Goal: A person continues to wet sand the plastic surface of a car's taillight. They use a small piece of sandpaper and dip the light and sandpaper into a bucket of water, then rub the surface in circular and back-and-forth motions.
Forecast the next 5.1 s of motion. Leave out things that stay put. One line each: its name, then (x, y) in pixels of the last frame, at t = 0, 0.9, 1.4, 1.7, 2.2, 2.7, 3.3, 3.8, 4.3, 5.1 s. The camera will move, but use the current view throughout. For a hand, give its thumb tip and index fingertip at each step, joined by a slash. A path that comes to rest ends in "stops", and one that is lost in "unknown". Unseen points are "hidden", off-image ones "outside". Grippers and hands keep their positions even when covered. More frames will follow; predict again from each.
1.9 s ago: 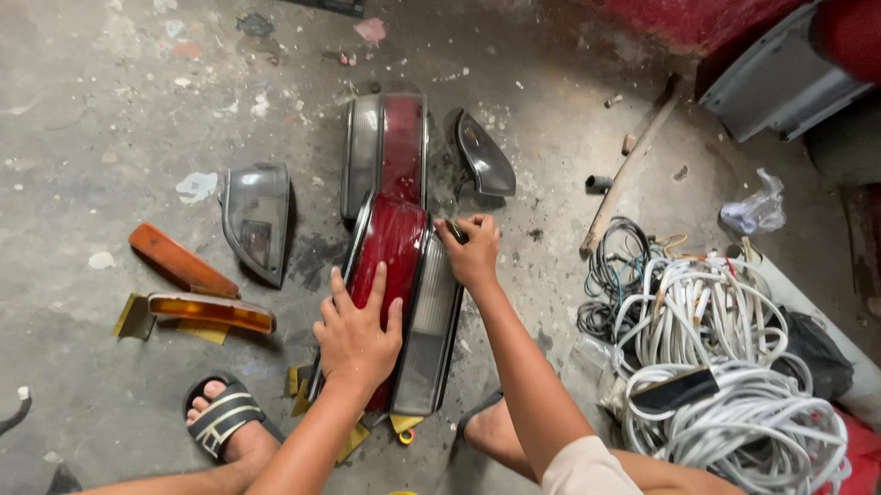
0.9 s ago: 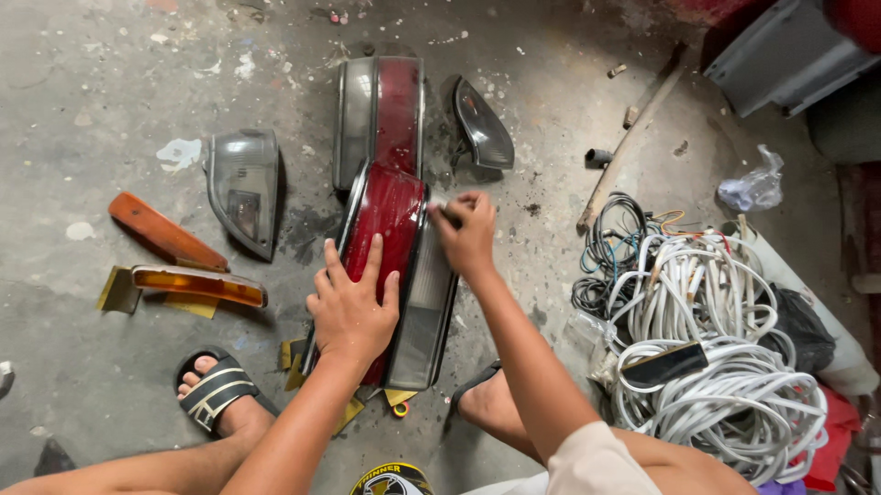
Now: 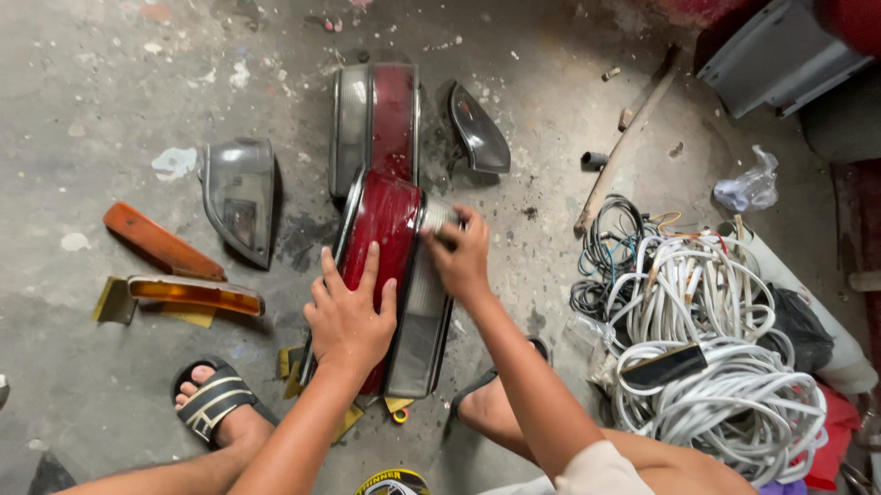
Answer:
small dark piece of sandpaper: (446, 237) (434, 317) (441, 278) (426, 300) (440, 274) (457, 247) (421, 323) (449, 254) (432, 292) (426, 344)
right hand: (419, 229)/(433, 240) (408, 315)/(435, 316) (410, 274)/(432, 269) (400, 309)/(421, 300) (414, 265)/(438, 269) (431, 241)/(451, 239) (397, 330)/(417, 321) (424, 245)/(441, 247) (410, 291)/(424, 290) (399, 347)/(424, 341)

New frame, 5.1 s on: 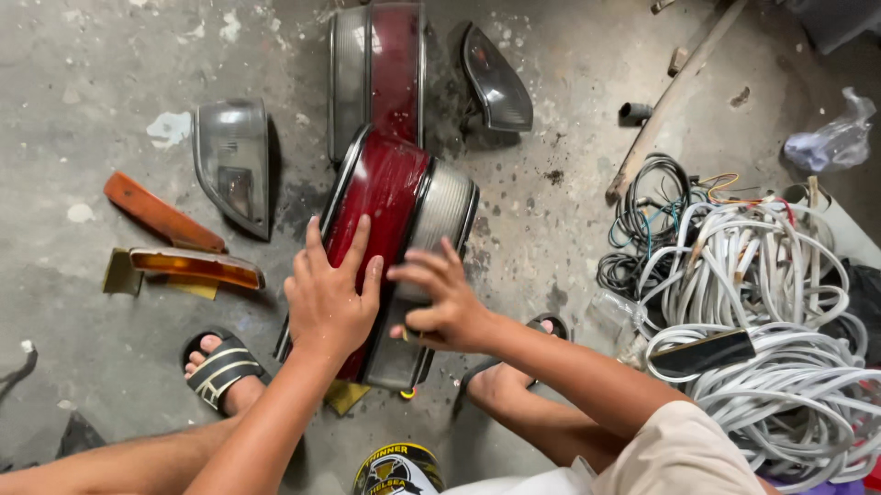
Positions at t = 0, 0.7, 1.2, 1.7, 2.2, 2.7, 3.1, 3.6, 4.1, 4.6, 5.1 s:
red and clear car taillight: (387, 257) (386, 258) (385, 261) (385, 255) (384, 256) (380, 256) (376, 258) (379, 252) (375, 265) stops
small dark piece of sandpaper: (416, 330) (442, 272) (414, 345) (455, 235) (391, 357) (402, 314) (402, 301) (386, 351) (430, 287) (432, 287) (416, 310)
left hand: (376, 260)/(364, 216) (377, 260)/(365, 219) (375, 260)/(364, 218) (377, 258)/(364, 216) (369, 260)/(358, 218) (373, 255)/(364, 218) (374, 256)/(363, 218) (374, 255)/(365, 217) (374, 264)/(358, 222) (368, 344)/(341, 276) (369, 344)/(346, 273)
right hand: (385, 334)/(414, 327) (419, 266)/(427, 263) (384, 352)/(419, 346) (429, 220)/(454, 236) (364, 357)/(389, 356) (376, 322)/(407, 336) (372, 323)/(400, 332) (352, 382)/(375, 373) (420, 282)/(429, 278) (419, 283)/(424, 266) (403, 313)/(401, 281)

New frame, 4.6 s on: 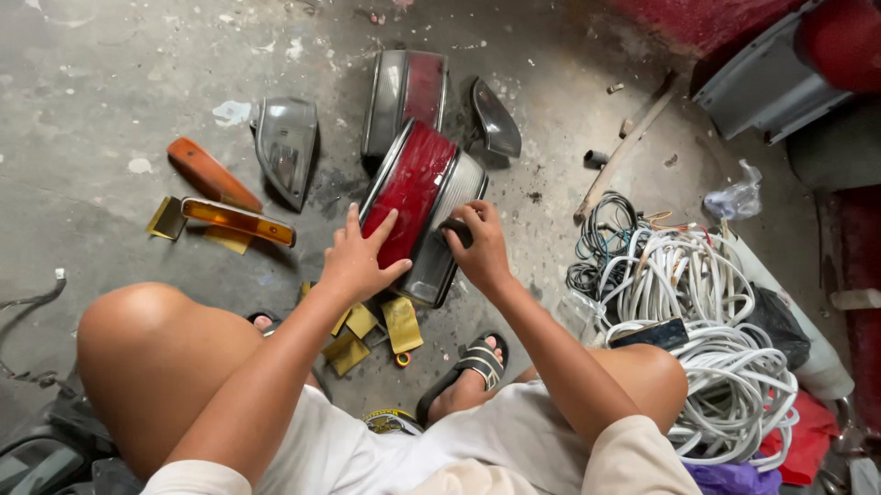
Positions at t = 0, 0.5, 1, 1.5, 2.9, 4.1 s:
small dark piece of sandpaper: (457, 232) (444, 248) hidden hidden (453, 202) (446, 211)
left hand: (409, 262)/(392, 213) (410, 262)/(396, 211) (408, 256)/(395, 214) (401, 241)/(397, 211) stops
right hand: (447, 230)/(454, 214) (434, 249)/(435, 225) (376, 295)/(421, 244) (360, 312)/(410, 259) (411, 231)/(444, 198) (405, 234)/(444, 204)

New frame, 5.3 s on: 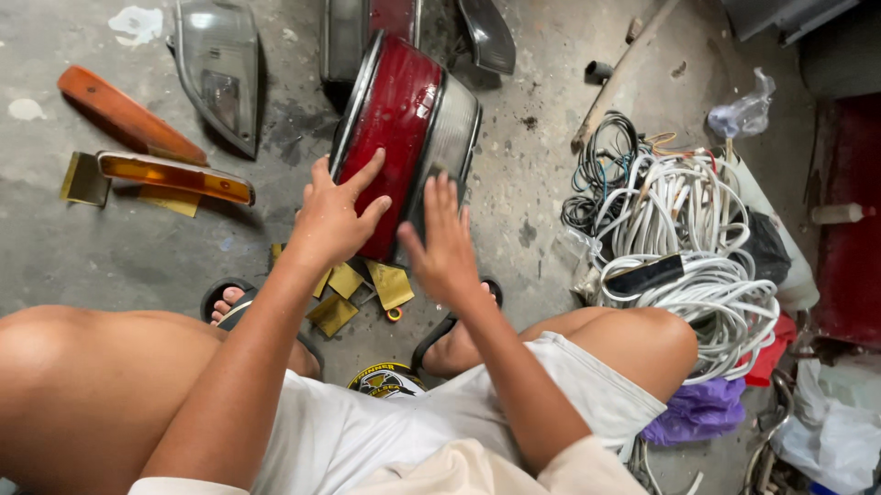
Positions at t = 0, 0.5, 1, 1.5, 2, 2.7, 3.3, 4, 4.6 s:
red and clear car taillight: (405, 148) (405, 149) (410, 149) (415, 146) (415, 149) (415, 156) (416, 157) (407, 164) (415, 168)
small dark piece of sandpaper: (435, 186) (443, 181) (454, 167) (453, 185) (450, 199) (423, 262) (478, 245) (469, 262) (462, 275)
left hand: (387, 198)/(379, 156) (385, 197)/(377, 153) (399, 199)/(380, 150) (409, 198)/(381, 150) (405, 198)/(379, 151) (401, 199)/(381, 155) (403, 199)/(378, 157) (400, 199)/(371, 158) (405, 192)/(382, 152)
right hand: (398, 229)/(429, 178) (393, 229)/(438, 177) (402, 215)/(446, 160) (395, 242)/(445, 179) (384, 261)/(437, 192) (416, 290)/(410, 275) (452, 231)/(461, 245) (461, 192)/(477, 219) (431, 266)/(456, 280)

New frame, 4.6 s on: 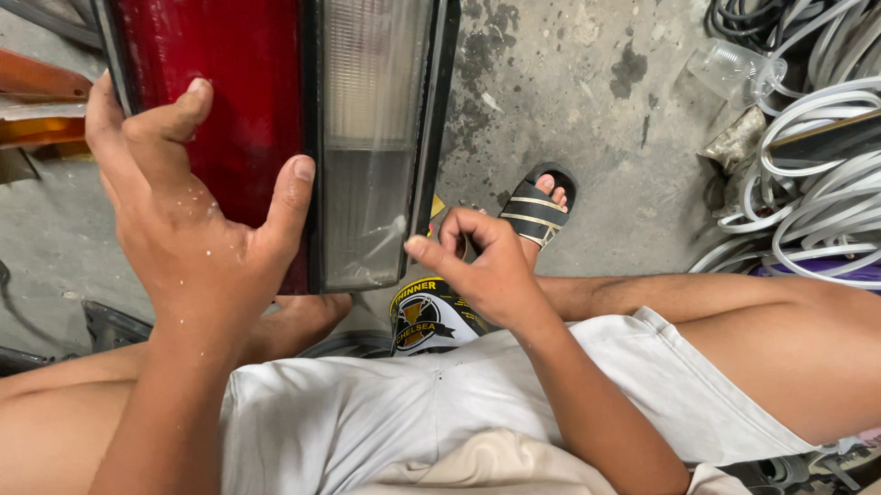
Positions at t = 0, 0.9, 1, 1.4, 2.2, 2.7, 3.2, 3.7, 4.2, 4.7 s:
red and clear car taillight: (278, 121) (295, 98) (295, 98) (295, 98) (295, 98) (298, 62) (282, 58) (285, 51) (288, 56) (269, 69)
small dark piece of sandpaper: (465, 247) (439, 278) (444, 272) (392, 289) (354, 212) (356, 190) (359, 197) (381, 43) (384, 81) (363, 67)
left hand: (296, 162)/(199, 94) (339, 223)/(271, 148) (426, 326)/(383, 258) (408, 295)/(384, 233) (395, 246)/(390, 213) (392, 217)/(393, 184) (392, 217)/(395, 198) (430, 70)/(429, 45) (422, 103)/(424, 83) (400, 93)/(403, 67)
right hand: (412, 242)/(456, 257) (455, 253)/(477, 259) (460, 254)/(490, 264) (394, 278)/(387, 260) (407, 208)/(407, 186) (436, 144)/(403, 149) (419, 119)/(387, 157) (421, 131)/(385, 162) (421, 132)/(393, 179) (429, 126)/(411, 168)

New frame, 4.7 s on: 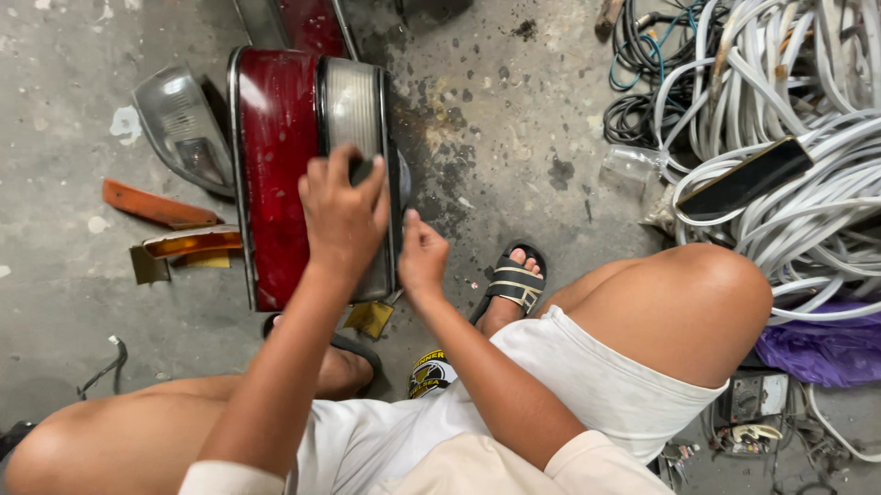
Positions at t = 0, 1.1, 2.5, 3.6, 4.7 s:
red and clear car taillight: (315, 179) (316, 184) (323, 179) (325, 173) (335, 171)
small dark piece of sandpaper: (359, 170) (359, 272) (360, 283) (367, 179) (363, 263)
left hand: (379, 182)/(380, 169) (380, 274)/(387, 261) (380, 280)/(384, 267) (388, 186)/(388, 173) (382, 264)/(389, 253)
right hand: (413, 213)/(404, 241) (398, 219)/(389, 246) (401, 211)/(387, 225) (404, 207)/(393, 225) (401, 206)/(388, 232)

